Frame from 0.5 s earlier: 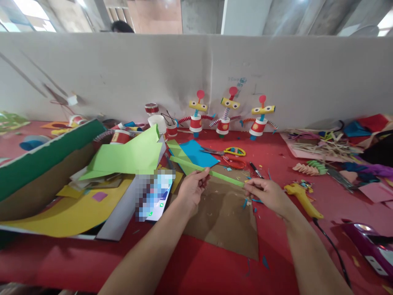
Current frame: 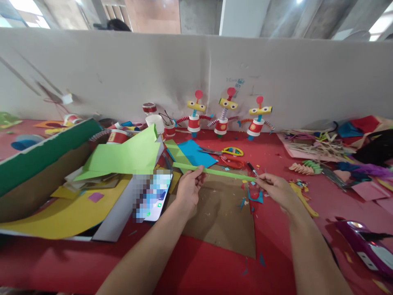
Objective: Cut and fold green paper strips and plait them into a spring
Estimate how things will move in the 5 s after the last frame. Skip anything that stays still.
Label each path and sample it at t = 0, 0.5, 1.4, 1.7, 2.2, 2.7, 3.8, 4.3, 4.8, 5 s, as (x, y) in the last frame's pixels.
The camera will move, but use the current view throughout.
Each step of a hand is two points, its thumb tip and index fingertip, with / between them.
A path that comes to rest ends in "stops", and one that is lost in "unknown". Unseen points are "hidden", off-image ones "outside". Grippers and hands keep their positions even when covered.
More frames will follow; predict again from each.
narrow folded green paper strip: (214, 171) (222, 173) (218, 172) stops
wide green paper strip: (180, 157) (180, 157) (190, 146) (230, 180) (221, 185) (223, 173) (217, 171) (205, 178) (199, 208) (201, 207)
left hand: (203, 167)/(201, 170) (191, 162)/(191, 166) (193, 163)/(195, 156) (253, 232)/(261, 235) (219, 174)/(218, 167) (197, 163)/(197, 172) (187, 166)/(181, 167) (183, 166)/(176, 160) (238, 219)/(239, 217) (237, 219)/(234, 218)
right hand: (255, 179)/(256, 184) (264, 180)/(258, 179) (247, 181)/(247, 180) (239, 182)/(234, 172) (238, 192)/(234, 183) (260, 171)/(264, 164) (251, 177)/(251, 177) (247, 198)/(241, 198) (248, 220)/(239, 215) (248, 220)/(244, 218)

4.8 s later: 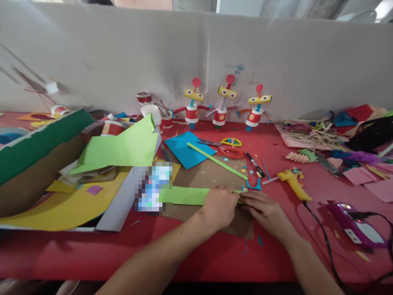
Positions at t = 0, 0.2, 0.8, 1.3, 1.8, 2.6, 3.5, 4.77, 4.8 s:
wide green paper strip: (200, 197) (202, 195) (198, 191) (198, 191) (198, 191) (193, 191) (201, 191) (211, 197) (210, 197)
left hand: (237, 205)/(238, 203) (236, 204)/(234, 204) (229, 198)/(226, 201) (227, 195)/(226, 198) (226, 195)/(224, 196) (219, 200)/(226, 201) (232, 199)/(237, 191) (237, 204)/(237, 205) (237, 204)/(238, 205)
right hand: (247, 205)/(238, 201) (246, 205)/(243, 204) (246, 198)/(248, 203) (244, 200)/(249, 203) (245, 197)/(251, 198) (247, 198)/(246, 198) (248, 198)/(246, 193) (258, 204)/(251, 195) (255, 206)/(246, 198)

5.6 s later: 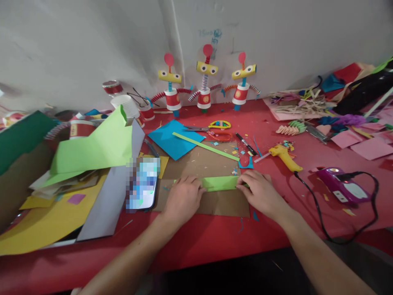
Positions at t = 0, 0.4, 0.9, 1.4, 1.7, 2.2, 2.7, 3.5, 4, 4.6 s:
left hand: (204, 188)/(200, 192) (202, 189)/(198, 188) (201, 187)/(197, 189) (199, 188)/(203, 185) (198, 188)/(204, 186) (180, 190)/(184, 189) (177, 188)/(181, 187) (219, 209)/(214, 184) (213, 201)/(192, 179) (237, 181)/(235, 183)
right hand: (239, 185)/(240, 187) (241, 185)/(240, 187) (241, 184)/(240, 187) (243, 184)/(238, 181) (223, 204)/(214, 189) (219, 206)/(215, 187) (225, 202)/(221, 185) (250, 198)/(245, 180) (250, 197)/(246, 179) (256, 177)/(250, 168)

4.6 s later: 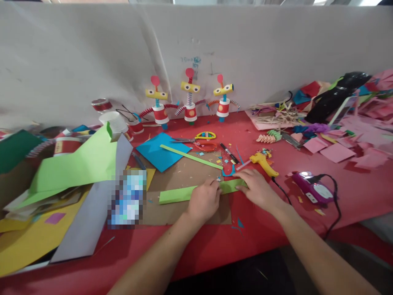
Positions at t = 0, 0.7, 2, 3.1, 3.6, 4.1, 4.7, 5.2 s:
left hand: (219, 190)/(218, 192) (221, 191)/(224, 188) (223, 194)/(223, 192) (192, 194)/(197, 193) (183, 195)/(189, 194) (175, 191)/(179, 196) (172, 198)/(180, 196) (172, 202)/(178, 196)
right hand: (238, 185)/(233, 177) (244, 185)/(234, 185) (236, 201)/(228, 186) (235, 202)/(230, 187) (236, 202)/(230, 186) (236, 203)/(230, 187) (236, 203)/(228, 189) (236, 203)/(227, 189)

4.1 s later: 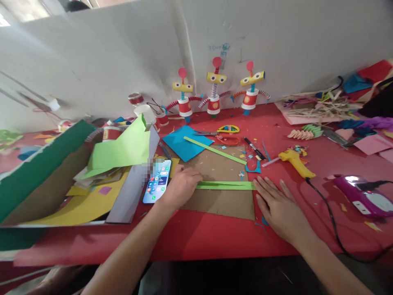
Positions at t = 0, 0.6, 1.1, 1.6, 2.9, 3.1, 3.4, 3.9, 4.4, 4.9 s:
wide green paper strip: (220, 185) (220, 185) (220, 185) (220, 185) (220, 122) (219, 87) (194, 153) (192, 154) (188, 158) (188, 153)
left hand: (198, 179)/(201, 184) (195, 185)/(202, 184) (195, 188)/(200, 184) (200, 186)/(201, 184) (235, 161)/(243, 151) (244, 164)/(235, 148) (228, 154)/(228, 152) (222, 153)/(222, 149) (224, 153)/(224, 150) (224, 150)/(223, 150)
right hand: (259, 198)/(254, 181) (259, 198)/(251, 183) (260, 198)/(251, 183) (260, 198)/(250, 183) (275, 133)/(271, 129) (257, 143)/(254, 141) (233, 157)/(233, 157) (235, 158)/(233, 154) (236, 154)/(236, 153) (237, 153)/(240, 152)

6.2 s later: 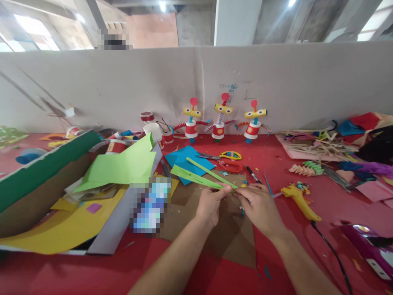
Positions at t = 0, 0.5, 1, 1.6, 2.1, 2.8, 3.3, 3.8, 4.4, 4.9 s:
wide green paper strip: (209, 183) (215, 184) (222, 185) (232, 189) (245, 195) (284, 201) (278, 198) (278, 200) (279, 200) (281, 203)
left hand: (232, 186)/(229, 186) (233, 187)/(232, 187) (229, 183)/(227, 181) (225, 180)/(224, 180) (228, 182)/(227, 178) (223, 191)/(225, 192) (230, 197)/(233, 197) (228, 195)/(234, 197) (218, 197)/(231, 196) (226, 188)/(229, 190)
right hand: (238, 193)/(233, 194) (236, 194)/(233, 197) (241, 194)/(236, 195) (235, 195)/(233, 195) (237, 194)/(232, 186) (247, 194)/(239, 193) (239, 201)/(235, 201) (237, 200)/(238, 202) (240, 195)/(236, 196) (240, 193)/(236, 190)

